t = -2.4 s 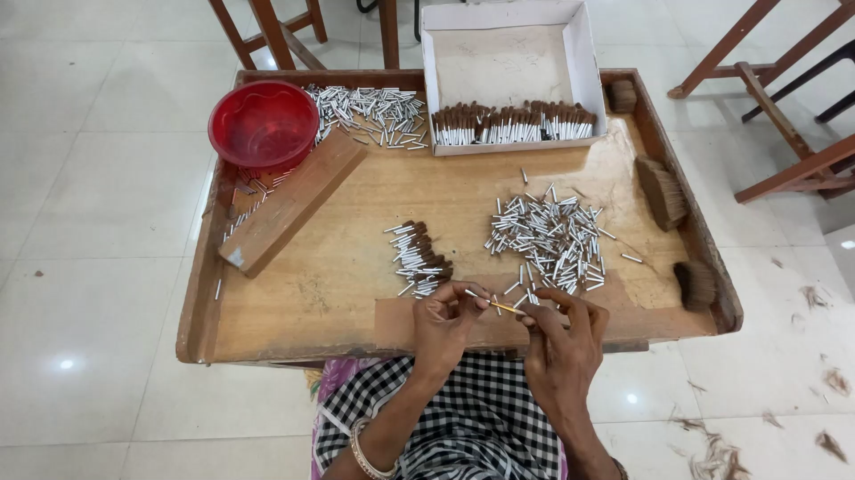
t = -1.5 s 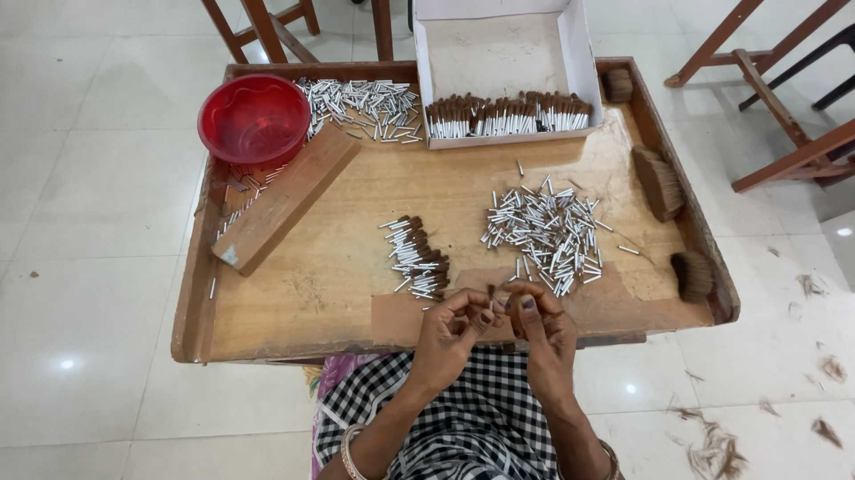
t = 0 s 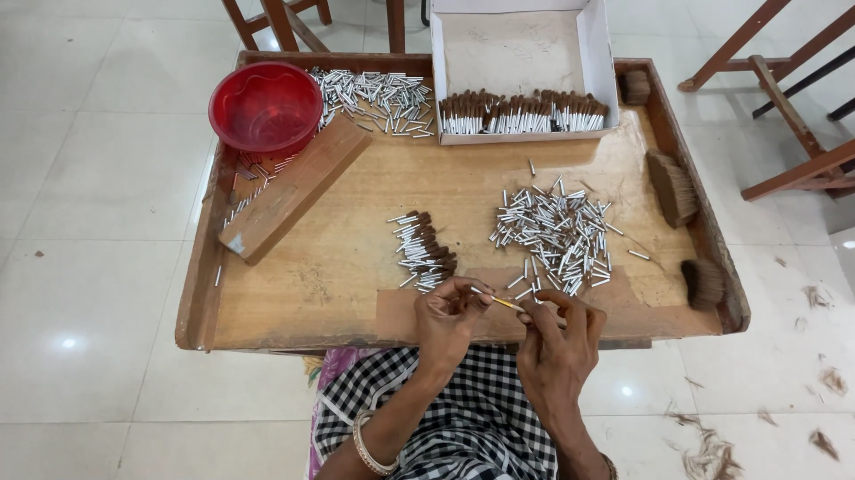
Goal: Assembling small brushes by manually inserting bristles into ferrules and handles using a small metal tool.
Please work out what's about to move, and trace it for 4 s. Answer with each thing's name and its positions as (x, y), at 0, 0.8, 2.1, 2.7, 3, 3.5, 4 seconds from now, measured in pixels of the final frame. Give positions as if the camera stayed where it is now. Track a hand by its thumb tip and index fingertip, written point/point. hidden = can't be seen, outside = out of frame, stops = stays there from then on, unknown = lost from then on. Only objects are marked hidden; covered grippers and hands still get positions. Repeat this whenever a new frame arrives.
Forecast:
thin yellow stick tool: (509, 304) (564, 309) (551, 269) (536, 291) (518, 299) (528, 288) hidden
silver ferrule with bristles: (481, 292) (505, 302) (452, 298) hidden hidden hidden hidden
silver ferrule with bristles: hidden hidden hidden (518, 299) (479, 280) (479, 280) (501, 295)
left hand: (490, 294)/(488, 291) (506, 318)/(511, 309) (443, 272)/(448, 260) (498, 295)/(503, 289) (486, 283)/(487, 281) (480, 285)/(482, 274) (506, 315)/(508, 306)
right hand: (533, 316)/(525, 304) (529, 302)/(515, 297) (546, 277)/(548, 271) (530, 305)/(526, 283) (542, 312)/(534, 299) (526, 299)/(521, 296) (531, 301)/(517, 287)

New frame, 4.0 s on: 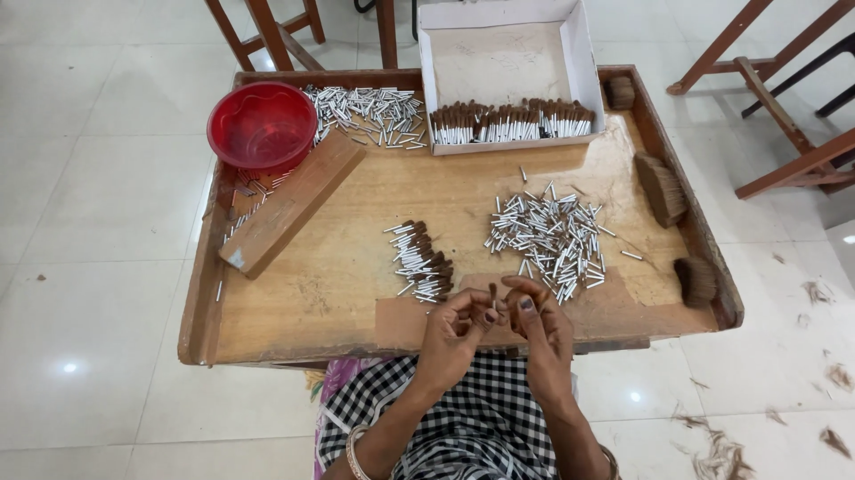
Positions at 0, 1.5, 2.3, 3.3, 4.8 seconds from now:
thin yellow stick tool: hidden (509, 311) (564, 318) (534, 299) hidden
silver ferrule with bristles: hidden (470, 297) (504, 302) hidden hidden
left hand: (498, 316)/(500, 307) (481, 301)/(479, 295) (501, 321)/(510, 315) (503, 304)/(503, 288) (497, 310)/(498, 305)
right hand: (522, 301)/(508, 287) (535, 322)/(523, 310) (528, 304)/(515, 298) (518, 300)/(516, 294) (499, 320)/(500, 322)

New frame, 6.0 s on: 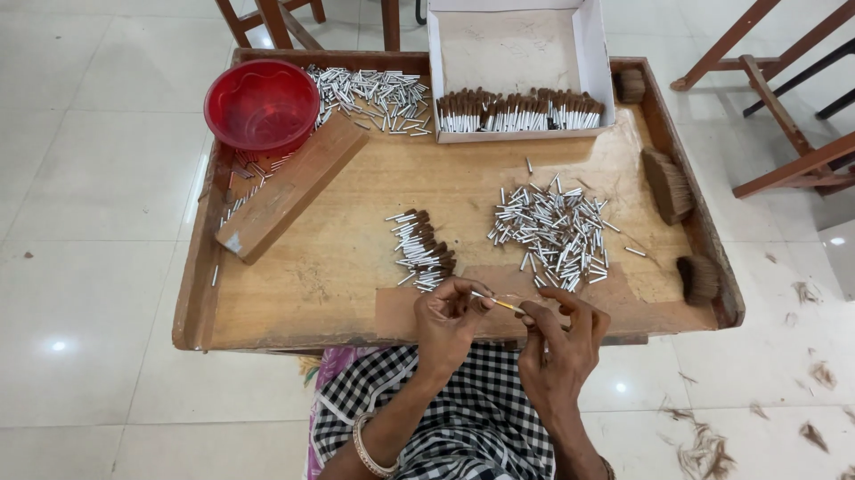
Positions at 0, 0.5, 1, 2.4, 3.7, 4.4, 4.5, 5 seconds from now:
thin yellow stick tool: (510, 307) hidden hidden (508, 306) (538, 267) (547, 295) (532, 281) (507, 297)
silver ferrule with bristles: (481, 296) (506, 311) (505, 305) hidden hidden hidden hidden hidden
silver ferrule with bristles: hidden hidden hidden (483, 296) (453, 300) hidden hidden hidden
silver ferrule with bristles: hidden hidden hidden hidden hidden (512, 292) (506, 298) (479, 286)
left hand: (489, 296)/(487, 294) (507, 322)/(506, 312) (506, 316)/(511, 313) (492, 300)/(491, 292) (432, 272)/(441, 253) (493, 292)/(504, 282) (490, 289)/(497, 280) (488, 289)/(486, 286)
right hand: (534, 319)/(523, 305) (516, 309)/(512, 305) (511, 322)/(514, 326) (520, 312)/(512, 303) (552, 290)/(553, 276) (514, 295)/(526, 288) (521, 292)/(528, 276) (527, 306)/(517, 297)

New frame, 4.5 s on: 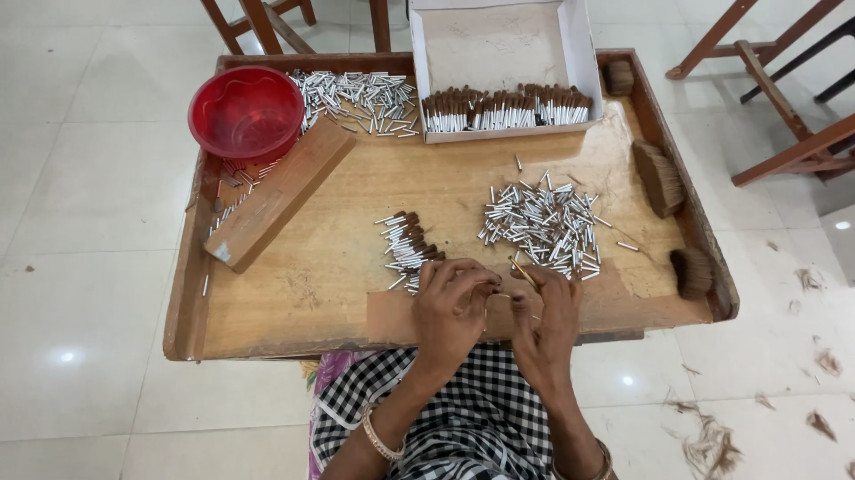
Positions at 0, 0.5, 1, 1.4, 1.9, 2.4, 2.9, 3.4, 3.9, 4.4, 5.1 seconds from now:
thin yellow stick tool: (526, 277) (503, 293) (569, 318) (534, 311) (497, 305) (518, 311) (499, 308) (503, 313) (507, 312) (569, 327) (522, 269)
silver ferrule with bristles: (501, 295) (474, 284) (504, 306) (484, 295) (448, 294) hidden hidden hidden hidden hidden hidden
silver ferrule with bristles: hidden (485, 321) (485, 321) (485, 321) (477, 312) (470, 304) (463, 296) (470, 299) (478, 301) (502, 314) (448, 301)
left hand: (485, 286)/(491, 277) (484, 286)/(481, 283) (503, 314)/(507, 303) (488, 305)/(494, 304) (427, 262)/(432, 241) (486, 305)/(494, 296) (474, 300)/(471, 300) (482, 305)/(477, 300) (490, 303)/(487, 300) (498, 324)/(501, 315) (434, 274)/(442, 259)
right hand: (516, 288)/(523, 272) (523, 302)/(513, 294) (513, 303)/(510, 300) (504, 311)/(504, 299) (497, 317)/(506, 302) (518, 312)/(515, 303) (523, 317)/(517, 305) (530, 327)/(521, 309) (523, 319)/(518, 308) (511, 310)/(508, 308) (527, 276)/(530, 271)

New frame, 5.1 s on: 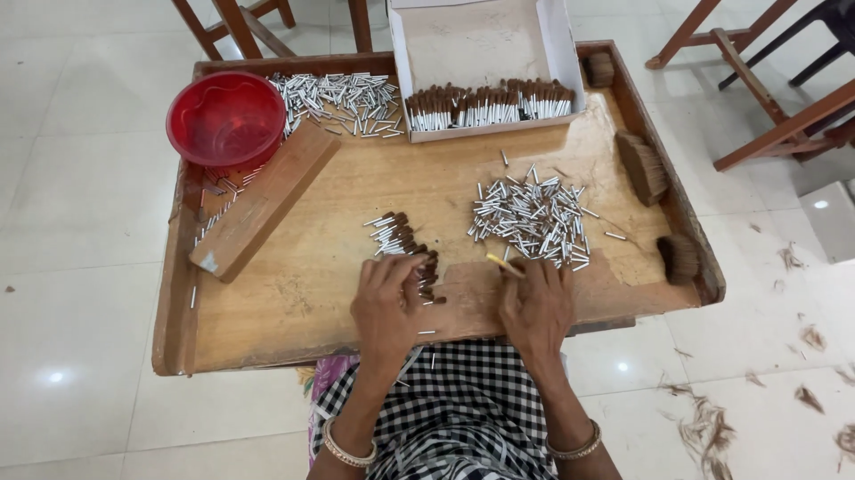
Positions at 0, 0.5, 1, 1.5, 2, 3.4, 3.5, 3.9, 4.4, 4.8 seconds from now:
thin yellow stick tool: (506, 265) (532, 294) (492, 300) (544, 305) hidden (489, 294) (493, 291) (552, 303) (492, 316) (480, 293)
silver ferrule with bristles: hidden (492, 290) (458, 287) (490, 298) (479, 298) hidden hidden hidden hidden hidden
silver ferrule with bristles: hidden hidden hidden hidden hidden (459, 285) (456, 281) (493, 301) (461, 270) (420, 305)
left hand: (418, 274)/(427, 259) (475, 289)/(478, 283) (465, 290)/(465, 288) (481, 307)/(487, 298) (485, 304)/(489, 306) (469, 285)/(468, 282) (465, 286)/(465, 279) (485, 315)/(492, 301) (454, 285)/(459, 268) (424, 298)/(429, 274)
right hand: (512, 272)/(515, 267) (501, 289)/(503, 282) (517, 310)/(507, 300) (504, 303)/(499, 286) (497, 312)/(497, 299) (507, 301)/(498, 292) (505, 295)/(498, 294) (504, 294)/(500, 290) (487, 312)/(479, 305) (466, 303)/(461, 297)

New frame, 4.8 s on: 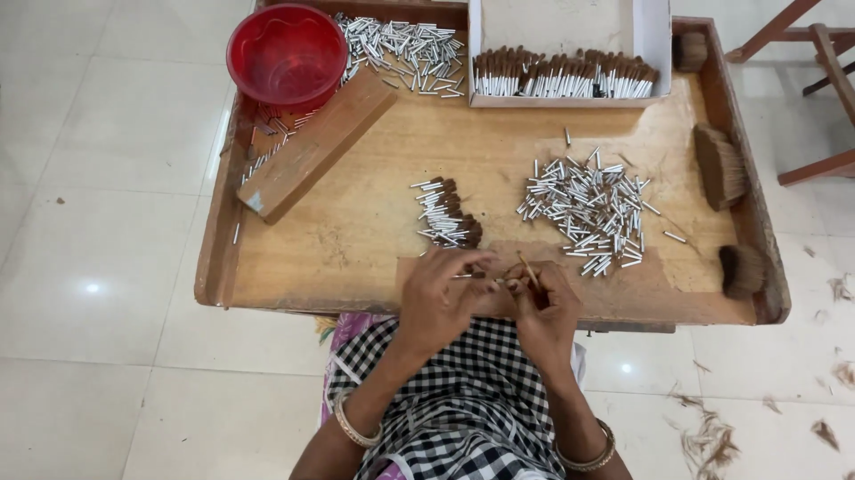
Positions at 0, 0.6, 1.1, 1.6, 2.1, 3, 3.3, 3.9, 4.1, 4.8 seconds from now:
thin yellow stick tool: (530, 273) (527, 293) (579, 312) (546, 341) (518, 365) (553, 309) (593, 302) (526, 294) (532, 293) (580, 272)
silver ferrule with bristles: (504, 281) (497, 280) (539, 295) (528, 291) (474, 248) (474, 248) hidden hidden hidden hidden
silver ferrule with bristles: hidden hidden hidden hidden hidden (519, 319) (519, 298) (495, 281) (497, 279) (513, 288)
left hand: (473, 270)/(484, 246) (500, 281)/(499, 277) (521, 299)/(528, 286) (522, 300)/(524, 292) (458, 230)/(467, 211) (503, 323)/(507, 316) (524, 294)/(520, 290) (507, 286)/(505, 283) (505, 284)/(509, 279) (521, 302)/(527, 302)
right hand: (513, 282)/(510, 275) (556, 307)/(545, 294) (539, 299)/(537, 280) (540, 308)/(533, 291) (509, 321)/(510, 327) (536, 307)/(553, 281) (539, 290)/(542, 287) (558, 310)/(547, 294) (551, 302)/(543, 288) (547, 306)/(536, 285)

